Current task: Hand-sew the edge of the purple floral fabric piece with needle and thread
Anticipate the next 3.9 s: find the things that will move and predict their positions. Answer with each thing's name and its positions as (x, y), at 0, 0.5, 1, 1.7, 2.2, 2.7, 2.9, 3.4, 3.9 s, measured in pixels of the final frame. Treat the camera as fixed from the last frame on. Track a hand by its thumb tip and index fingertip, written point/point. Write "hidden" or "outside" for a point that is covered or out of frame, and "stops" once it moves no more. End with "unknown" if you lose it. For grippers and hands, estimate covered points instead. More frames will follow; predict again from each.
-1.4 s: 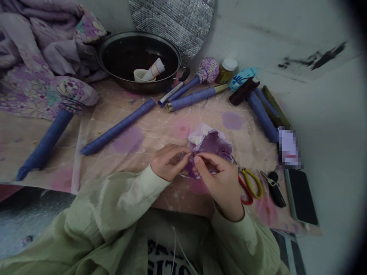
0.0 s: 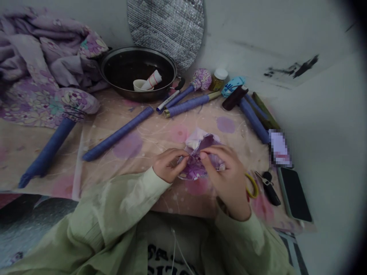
purple floral fabric piece: (201, 155) (200, 164) (198, 165) (199, 161) (200, 161) (205, 162) (207, 171) (174, 174) (180, 153)
sewing needle with thread: (196, 154) (188, 147) (185, 145) (187, 120) (191, 116) (195, 125) (212, 127) (238, 157) (224, 161)
left hand: (189, 157)/(189, 158) (188, 158)/(190, 158) (186, 156)/(188, 156) (188, 158)/(190, 159) (188, 158)/(190, 159) (191, 153)/(191, 152) (196, 148)/(193, 146) (209, 159)/(214, 163) (205, 173)/(204, 161)
right hand: (204, 154)/(201, 154) (188, 148)/(192, 156) (188, 143)/(189, 150) (188, 118)/(187, 124) (192, 115)/(191, 121) (194, 125)/(196, 131) (208, 128)/(214, 137) (244, 155)/(230, 159) (226, 159)/(219, 163)

